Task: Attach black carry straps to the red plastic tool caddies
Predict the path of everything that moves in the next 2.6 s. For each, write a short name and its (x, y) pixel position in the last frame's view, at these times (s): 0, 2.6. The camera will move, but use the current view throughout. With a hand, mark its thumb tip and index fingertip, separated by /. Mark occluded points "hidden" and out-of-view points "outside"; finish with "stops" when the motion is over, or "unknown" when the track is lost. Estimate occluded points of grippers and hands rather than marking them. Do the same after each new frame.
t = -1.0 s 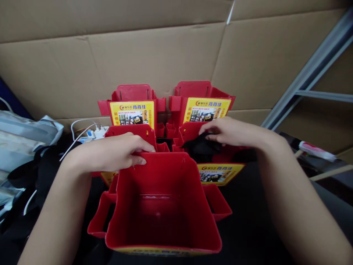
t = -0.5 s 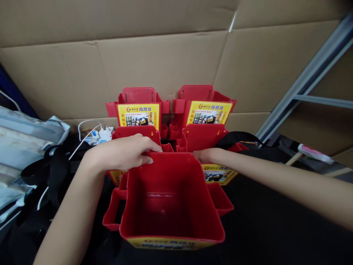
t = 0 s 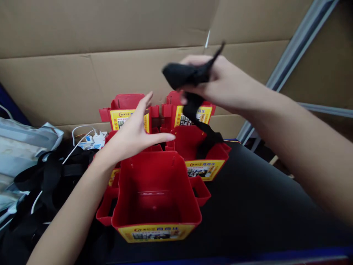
red plastic tool caddy with yellow label: (154, 196) (216, 118)
left hand: (172, 135)/(162, 97) (58, 157)/(67, 135)
right hand: (180, 94)/(176, 90) (250, 132)/(250, 127)

